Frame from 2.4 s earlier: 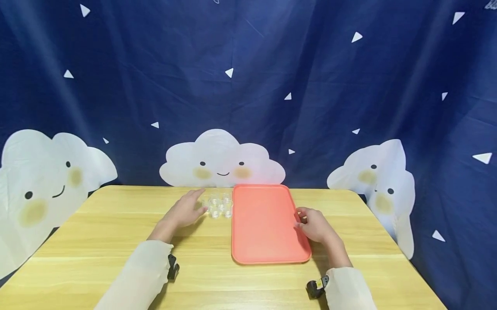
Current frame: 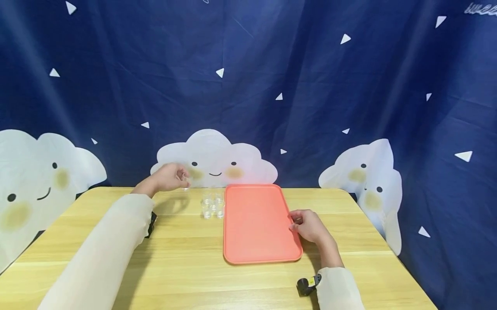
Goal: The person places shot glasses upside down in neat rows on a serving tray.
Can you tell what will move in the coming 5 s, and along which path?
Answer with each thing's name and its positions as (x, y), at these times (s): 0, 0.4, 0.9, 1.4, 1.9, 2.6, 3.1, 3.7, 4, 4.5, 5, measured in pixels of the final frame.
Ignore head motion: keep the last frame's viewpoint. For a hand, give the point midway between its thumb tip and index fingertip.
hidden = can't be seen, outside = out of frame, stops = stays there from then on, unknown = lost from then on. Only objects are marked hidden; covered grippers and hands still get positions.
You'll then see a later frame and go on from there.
clear shot glass: (185, 181) (195, 169) (217, 167) (246, 176) (262, 188) (267, 194) (272, 201) stops
left hand: (186, 183) (198, 169) (223, 168) (249, 180) (262, 192) (267, 199) (272, 206) (274, 206) (268, 194) (239, 180) (207, 182)

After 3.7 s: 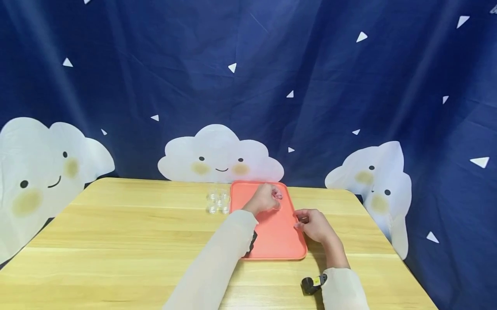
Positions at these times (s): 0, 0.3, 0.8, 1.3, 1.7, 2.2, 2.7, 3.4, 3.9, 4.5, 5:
clear shot glass: (210, 197) (210, 197) (210, 197) (210, 197) (210, 197) (210, 197) (210, 197) (209, 195) (208, 194) (204, 191) (200, 184)
left hand: (279, 204) (274, 192) (246, 177) (214, 178) (206, 181) (206, 186) (209, 189) (211, 193) (210, 196) (207, 193) (204, 184)

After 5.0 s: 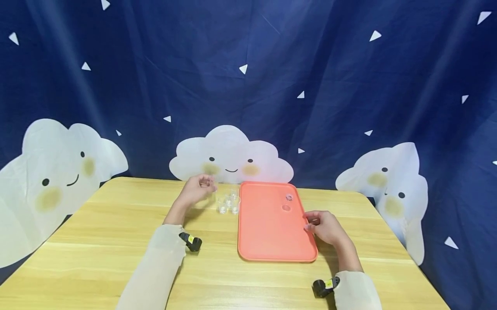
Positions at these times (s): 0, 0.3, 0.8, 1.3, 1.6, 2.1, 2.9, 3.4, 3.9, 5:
clear shot glass: (210, 184) (212, 177) (229, 171) (250, 173) (260, 178) (272, 187) (270, 191) (271, 197) (274, 200) (274, 202)
left hand: (214, 184) (217, 177) (232, 174) (250, 176) (259, 180) (273, 189) (271, 194) (270, 200) (273, 203) (271, 189)

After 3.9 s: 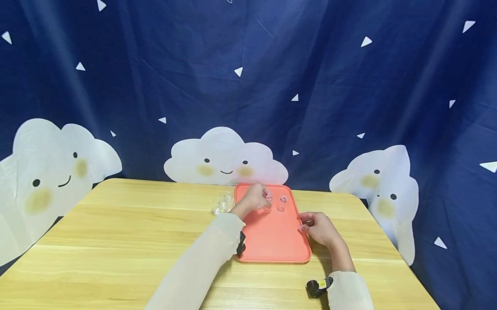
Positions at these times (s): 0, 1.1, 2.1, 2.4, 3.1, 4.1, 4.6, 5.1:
clear shot glass: (217, 208) (217, 208) (217, 208) (217, 208) (217, 208) (217, 206) (215, 205) (208, 198)
left hand: (267, 205) (266, 191) (230, 186) (220, 191) (212, 204) (216, 211) (215, 210) (209, 200)

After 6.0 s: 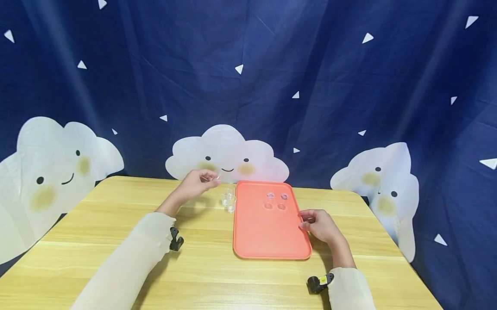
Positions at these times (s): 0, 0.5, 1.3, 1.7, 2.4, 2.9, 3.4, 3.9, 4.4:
clear shot glass: (215, 177) (226, 176) (236, 179) (244, 180) (249, 188) (253, 193) (255, 199) stops
left hand: (217, 180) (226, 181) (236, 179) (246, 182) (251, 190) (254, 196) (256, 199) stops

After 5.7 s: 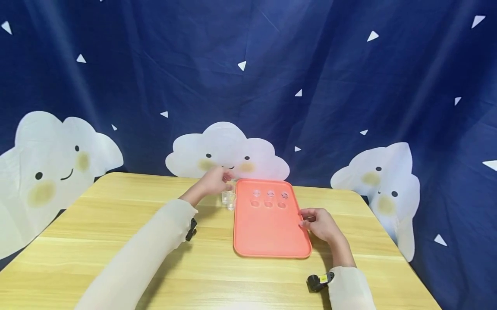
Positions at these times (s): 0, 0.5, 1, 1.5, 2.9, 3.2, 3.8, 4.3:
clear shot glass: (225, 197) (225, 197) (225, 197) (225, 197) (222, 194) (218, 191) (218, 182) (224, 177)
left hand: (232, 184) (220, 186) (219, 193) (221, 196) (222, 197) (218, 194) (219, 186) (226, 180)

